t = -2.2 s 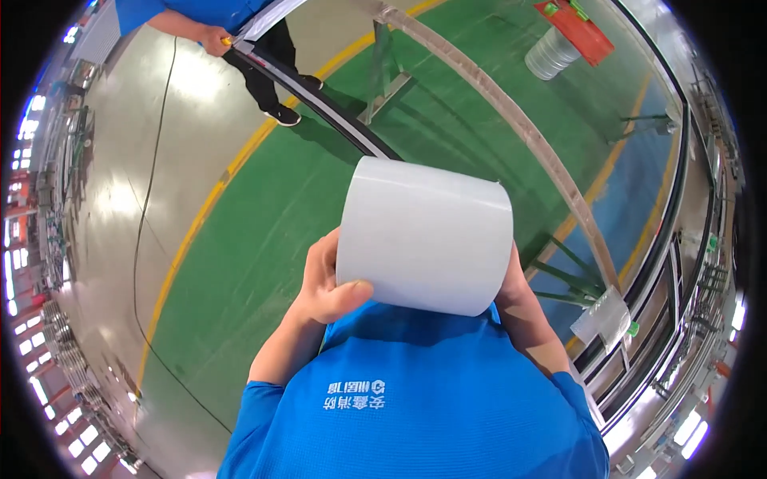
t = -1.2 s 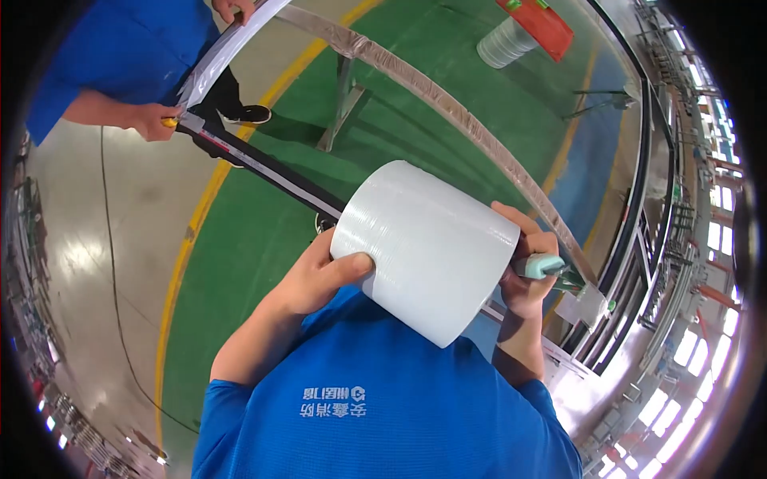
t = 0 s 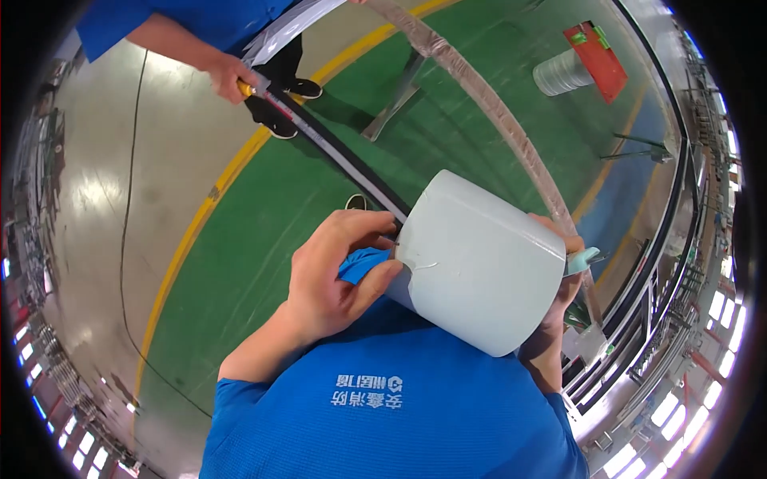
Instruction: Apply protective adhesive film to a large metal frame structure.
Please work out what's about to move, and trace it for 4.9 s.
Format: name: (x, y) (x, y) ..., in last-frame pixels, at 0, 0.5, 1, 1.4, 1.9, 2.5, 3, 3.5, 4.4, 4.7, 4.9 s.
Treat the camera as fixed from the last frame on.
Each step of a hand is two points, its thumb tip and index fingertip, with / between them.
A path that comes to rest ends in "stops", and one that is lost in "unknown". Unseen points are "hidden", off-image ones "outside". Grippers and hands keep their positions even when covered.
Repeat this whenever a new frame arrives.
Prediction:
roll of gray protective film: (478, 262) (458, 270) (455, 268) (457, 264) (452, 266) (453, 259) (444, 255) (438, 234) (378, 222) stops
light blue utility knife: (581, 260) (572, 263) (567, 262) (568, 259) (561, 258) (552, 246) (537, 231) (524, 207) (418, 164) (410, 163) (415, 180)
left hand: (397, 265)/(388, 218) (357, 276)/(361, 271) (359, 272)/(351, 272) (363, 269)/(365, 256) (359, 268)/(360, 261) (369, 269)/(374, 249) (370, 287)/(380, 285) (317, 234)/(317, 197) (367, 280)/(361, 230) (370, 279)/(367, 228) (373, 280)/(370, 229)
right hand: (536, 265)/(553, 249) (515, 264)/(549, 255) (512, 264)/(547, 253) (513, 264)/(547, 253) (507, 264)/(541, 250) (506, 253)/(532, 242) (495, 242)/(515, 231) (487, 219)/(498, 213) (406, 193)/(405, 170) (408, 183)/(414, 163) (421, 194)/(416, 176)

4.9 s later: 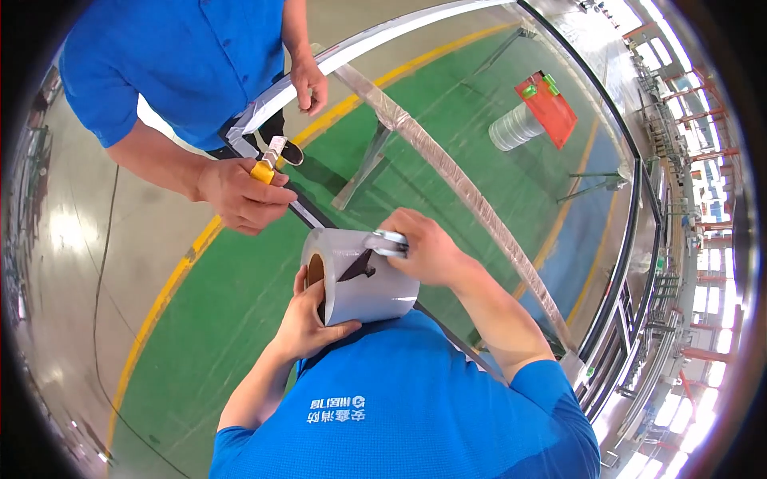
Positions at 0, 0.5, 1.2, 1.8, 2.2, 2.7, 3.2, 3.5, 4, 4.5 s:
roll of gray protective film: (361, 275) (366, 277) (363, 280) (350, 257) (342, 250) (341, 250) (335, 252) (334, 252) (321, 251) (333, 312)
light blue utility knife: (387, 243) (462, 226) (450, 258) (418, 259) (407, 241) (398, 236) (394, 235) (395, 241) (381, 239) (395, 292)
left hand: (357, 328)/(352, 285) (361, 332)/(354, 289) (350, 334)/(335, 288) (330, 274)/(331, 255) (325, 271)/(325, 256) (316, 263)/(317, 245) (311, 261)/(321, 249) (311, 264)/(324, 253) (297, 263)/(310, 252) (291, 322)/(305, 301)
right hand: (393, 255)/(388, 240) (437, 250)/(432, 224) (429, 276)/(425, 259) (389, 271)/(395, 255) (380, 257)/(386, 244) (372, 247)/(377, 233) (368, 247)/(381, 238) (370, 249)/(385, 244) (357, 245)/(374, 241) (371, 300)/(383, 295)

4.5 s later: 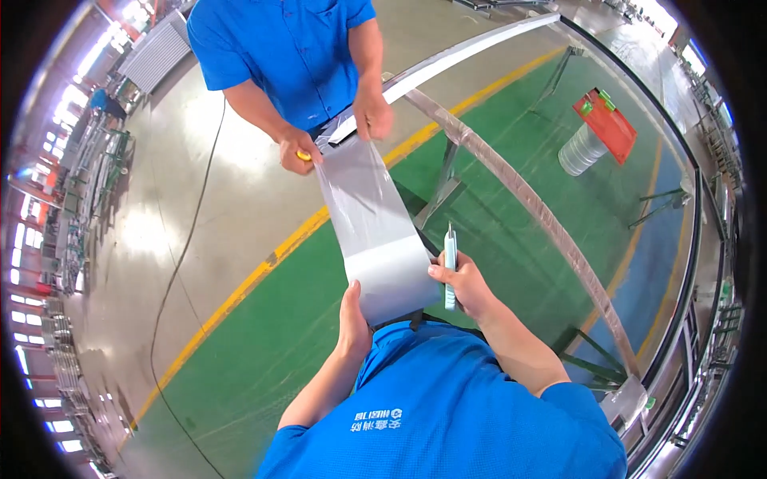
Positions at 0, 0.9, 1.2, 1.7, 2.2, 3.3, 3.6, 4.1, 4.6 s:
roll of gray protective film: (393, 280) (453, 465) outside outside outside outside outside (633, 478) (630, 477)
light blue utility knife: (451, 265) (494, 452) outside outside outside outside outside (648, 469) (645, 467)
left hand: (353, 282)/(371, 273) (422, 474)/(431, 453) outside outside outside outside outside outside outside
right hand: (428, 270)/(439, 268) (480, 463)/(481, 451) outside outside outside outside outside (642, 475)/(646, 469) (640, 472)/(643, 467)

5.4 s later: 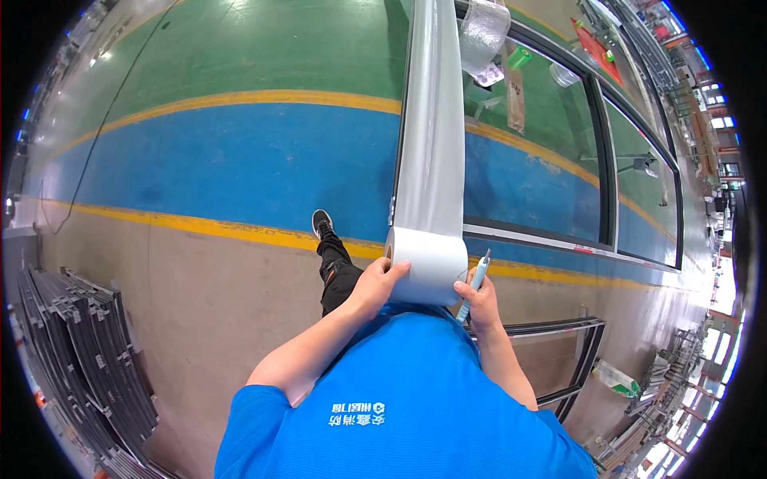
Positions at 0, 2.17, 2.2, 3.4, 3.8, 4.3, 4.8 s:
roll of gray protective film: (427, 267) (418, 266) (418, 267) (424, 267) (420, 277) (566, 281) (629, 253)
light blue utility knife: (475, 285) (438, 227) (437, 227) (508, 243) (454, 288) (569, 308) (635, 243)
left hand: (404, 262)/(402, 269) (406, 234)/(417, 249) (406, 234)/(417, 249) (405, 236)/(414, 252) (398, 249)/(402, 263) (435, 262)/(432, 229) (397, 257)/(407, 213)
right hand: (457, 282)/(469, 285) (442, 239)/(440, 221) (441, 239)/(439, 221) (515, 253)/(515, 238) (442, 293)/(447, 292) (553, 304)/(559, 300) (624, 250)/(634, 252)

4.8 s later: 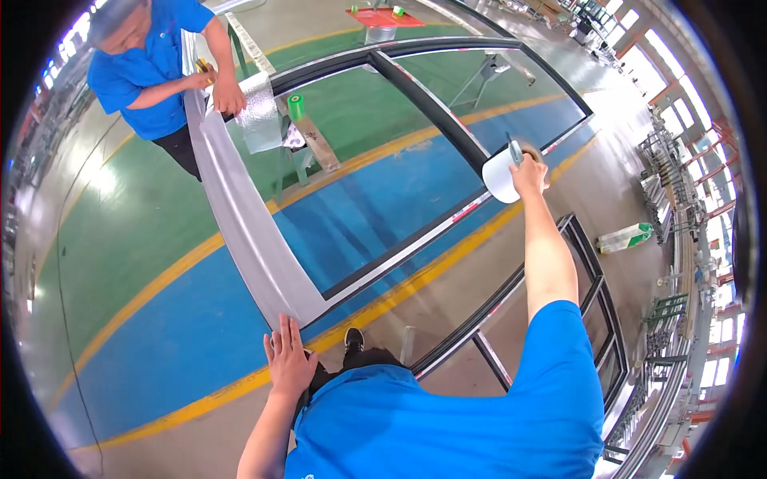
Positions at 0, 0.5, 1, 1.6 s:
roll of gray protective film: (509, 172) (501, 166) (466, 164) (466, 164)
light blue utility knife: (515, 152) (515, 143) (334, 303) (316, 322)
left hand: (313, 354)/(290, 321) (303, 352)/(292, 320) (275, 330)/(276, 297) (267, 322)/(273, 290)
right hand: (510, 168)/(522, 159) (501, 156)/(519, 147) (333, 316)/(344, 298) (331, 326)/(324, 314)

